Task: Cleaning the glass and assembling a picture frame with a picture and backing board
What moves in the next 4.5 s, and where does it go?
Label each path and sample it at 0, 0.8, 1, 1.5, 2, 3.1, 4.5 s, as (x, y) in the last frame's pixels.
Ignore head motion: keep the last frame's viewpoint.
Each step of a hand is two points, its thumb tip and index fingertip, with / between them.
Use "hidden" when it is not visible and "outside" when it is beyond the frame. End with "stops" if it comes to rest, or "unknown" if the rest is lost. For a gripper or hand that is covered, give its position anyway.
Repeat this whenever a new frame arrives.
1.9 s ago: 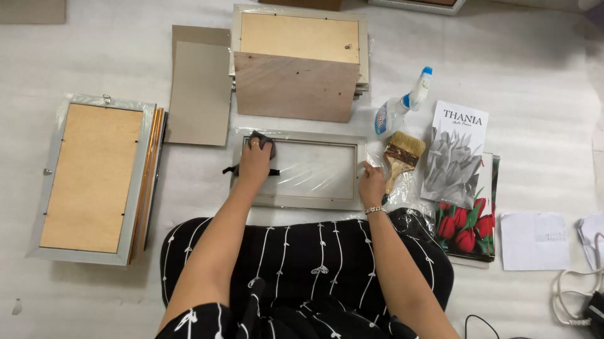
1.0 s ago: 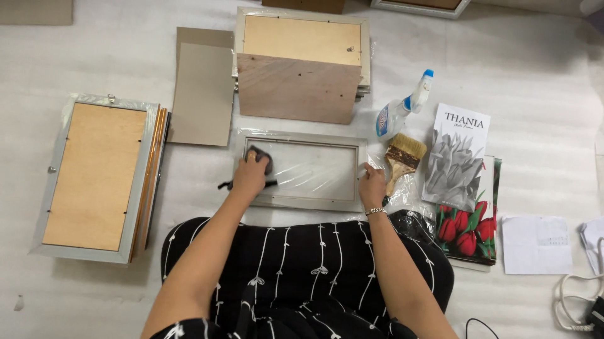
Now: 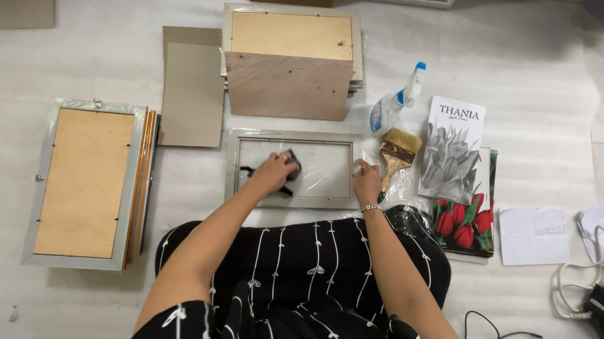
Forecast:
dark cleaning cloth: (286, 169) (310, 152) (323, 177) (331, 152) (334, 179) (323, 164) (297, 174)
left hand: (282, 173)/(294, 168) (315, 156)/(322, 150) (326, 184)/(334, 181) (335, 152)/(343, 143) (335, 185)/(348, 180) (329, 171)/(332, 169) (298, 177)/(305, 179)

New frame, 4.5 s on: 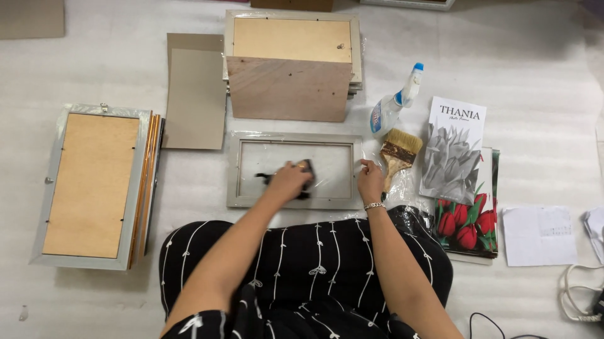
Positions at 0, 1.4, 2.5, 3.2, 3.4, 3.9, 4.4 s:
dark cleaning cloth: (299, 176) (282, 182) (272, 179) (302, 168) (305, 153) (325, 156) (338, 190)
left hand: (299, 179)/(307, 181) (282, 185)/(289, 189) (271, 184)/(281, 177) (301, 175)/(312, 170) (309, 159)/(317, 152) (326, 158)/(334, 153) (335, 187)/(345, 185)

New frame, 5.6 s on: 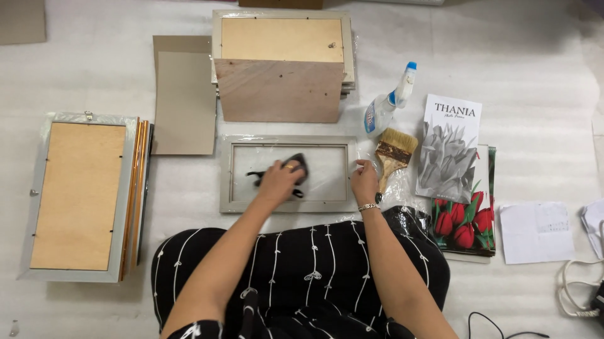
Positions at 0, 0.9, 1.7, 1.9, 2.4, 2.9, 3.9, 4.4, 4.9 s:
dark cleaning cloth: (293, 170) (319, 176) (335, 178) (317, 182) (271, 170) (312, 162) (331, 176) (250, 179) (328, 163)
left hand: (291, 181)/(301, 174) (321, 183)/(328, 179) (336, 186)/(345, 179) (314, 191)/(325, 185) (269, 181)/(282, 174) (312, 171)/(319, 168) (333, 171)/(327, 153) (225, 178)/(205, 168) (225, 172)/(203, 165)
right hand: (358, 173)/(358, 164) (360, 173)/(358, 164) (360, 173)/(358, 164) (361, 174)/(358, 165) (360, 173)/(359, 164) (361, 173)/(359, 164) (337, 166)/(342, 159) (249, 197)/(238, 179) (318, 174)/(325, 157)

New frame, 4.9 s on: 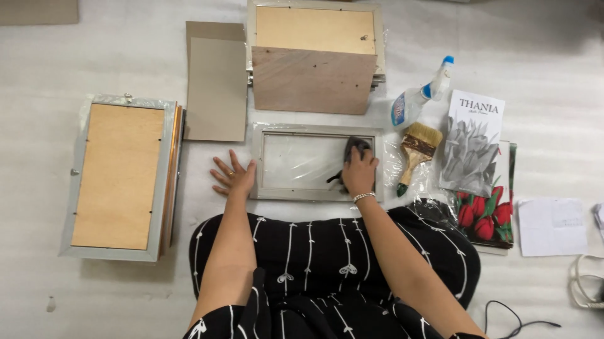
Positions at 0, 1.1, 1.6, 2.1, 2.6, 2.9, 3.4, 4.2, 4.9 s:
dark cleaning cloth: (356, 154) (290, 145) (313, 144) (343, 159) (350, 182) (337, 152) (311, 150) (283, 166) (416, 159)
right hand: (346, 165)/(353, 148) (296, 158)/(282, 146) (324, 152)/(308, 142) (352, 165)/(335, 160) (363, 185)/(346, 185) (345, 165)/(331, 151) (314, 163)/(304, 148) (295, 178)/(280, 170) (417, 165)/(415, 148)

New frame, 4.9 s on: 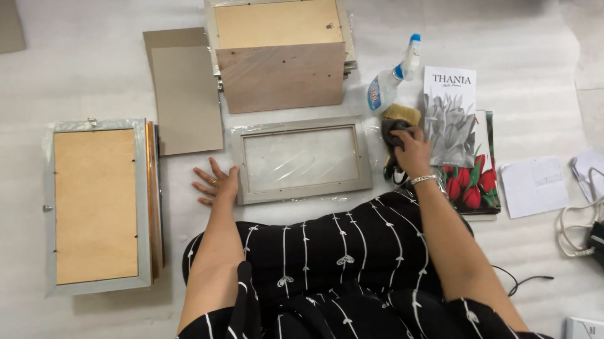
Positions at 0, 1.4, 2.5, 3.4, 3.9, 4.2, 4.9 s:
black-and-white tulip print: (449, 116) (442, 97) (307, 162) (303, 159) stops
left hand: (234, 167)/(208, 160) (235, 164)/(209, 158) (234, 164)/(210, 159) (256, 176)/(211, 157) stops
right hand: (397, 146)/(392, 131) (448, 138)/(447, 129) (329, 134)/(321, 128) (306, 173)/(300, 156) (306, 176)/(301, 158) (313, 172)/(306, 155) (344, 179)/(336, 156)

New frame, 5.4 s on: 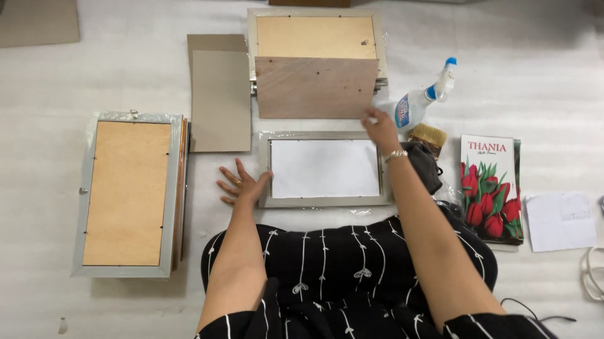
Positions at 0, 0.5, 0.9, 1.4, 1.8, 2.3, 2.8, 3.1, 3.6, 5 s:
dark cleaning cloth: (424, 167) (424, 167) (424, 167) (424, 167) (424, 167) (456, 159) (465, 165) stops
plywood backing board: (315, 88) (311, 95) (321, 102) (319, 92) (319, 97) stops
wide paintbrush: (426, 143) (426, 143) (426, 143) (426, 143) (426, 143) (426, 143) (424, 144) (429, 143) (435, 143) (422, 161)
clear plastic wrap: hidden hidden hidden hidden hidden (402, 160) (402, 160) (402, 160) (402, 160) (356, 178)
left hand: (271, 172)/(235, 160) (267, 166)/(235, 157) (267, 167)/(235, 157) (269, 167)/(237, 156) (268, 166)/(236, 154) (269, 167)/(236, 156) (268, 169)/(235, 157) (269, 168)/(236, 157) (268, 168)/(235, 158) (347, 193)/(322, 190)
right hand: (363, 123)/(365, 111) (364, 100)/(365, 99) (379, 108)/(376, 108) (377, 95)/(376, 94) (373, 111)/(384, 101) (421, 161)/(423, 155) (408, 163)/(423, 151) (422, 164)/(438, 161) (431, 169)/(436, 167) (423, 186)/(433, 180)

